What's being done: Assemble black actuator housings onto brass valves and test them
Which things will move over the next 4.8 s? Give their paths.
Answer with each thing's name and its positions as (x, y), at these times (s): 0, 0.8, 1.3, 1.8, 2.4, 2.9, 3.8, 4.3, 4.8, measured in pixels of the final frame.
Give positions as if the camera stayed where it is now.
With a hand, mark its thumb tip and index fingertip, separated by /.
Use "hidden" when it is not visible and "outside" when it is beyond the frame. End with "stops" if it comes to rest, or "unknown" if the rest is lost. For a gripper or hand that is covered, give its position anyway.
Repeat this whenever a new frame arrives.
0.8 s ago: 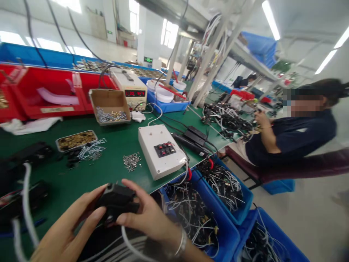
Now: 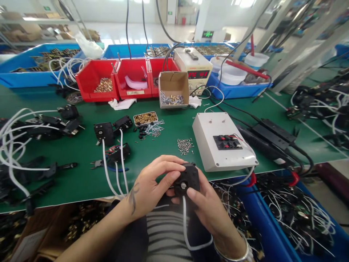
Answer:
black actuator housing with white cable: (186, 180) (199, 188) (202, 188) (205, 189) (201, 190) (201, 187) (206, 185) (203, 188) (198, 187)
left hand: (178, 172)/(186, 172) (192, 150)/(192, 152) (197, 155)/(197, 158) (192, 172)/(195, 174) (189, 182)/(195, 188) (180, 153)/(184, 156) (196, 172)/(197, 176) (197, 178)/(200, 183) (185, 156)/(183, 158)
right hand: (184, 188)/(184, 165) (199, 192)/(196, 177) (201, 191)/(199, 178) (200, 192)/(203, 178) (197, 193)/(200, 176) (197, 190)/(197, 177) (201, 192)/(203, 176) (199, 194)/(201, 175) (198, 193)/(195, 175)

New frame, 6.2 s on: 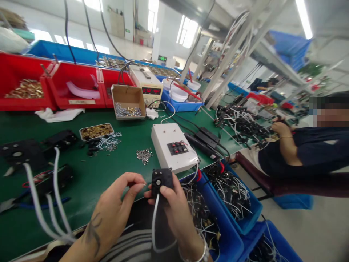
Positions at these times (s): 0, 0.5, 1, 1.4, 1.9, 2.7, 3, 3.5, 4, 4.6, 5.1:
black actuator housing with white cable: (162, 181) (158, 181) (159, 184) (161, 187) (154, 182) (149, 188) (147, 191) (140, 192) (139, 187) (134, 179) (135, 180)
black electric screwdriver: (202, 147) (202, 147) (202, 147) (202, 147) (202, 147) (202, 147) (202, 147) (202, 147) (202, 147) (202, 147) (206, 140)
left hand: (139, 182)/(141, 185) (146, 189)/(151, 193) (136, 168)/(140, 171) (141, 167)/(144, 173) (146, 188)/(151, 191) (151, 208)/(154, 209) (139, 195)/(136, 177) (139, 193)/(138, 179) (139, 195)/(138, 178) (137, 181)/(137, 169) (138, 182)/(138, 169)
right hand: (159, 187)/(160, 175) (156, 186)/(157, 172) (158, 187)/(158, 179) (160, 191)/(157, 181) (154, 185)/(154, 175) (150, 192)/(149, 178) (149, 194)/(146, 180) (142, 197)/(139, 180) (141, 195)/(146, 176) (218, 166)/(218, 170) (232, 147)/(232, 148)

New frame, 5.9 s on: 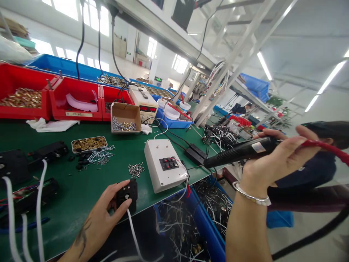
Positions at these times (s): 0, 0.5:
right hand: (303, 135)/(297, 131) (228, 149)/(217, 140)

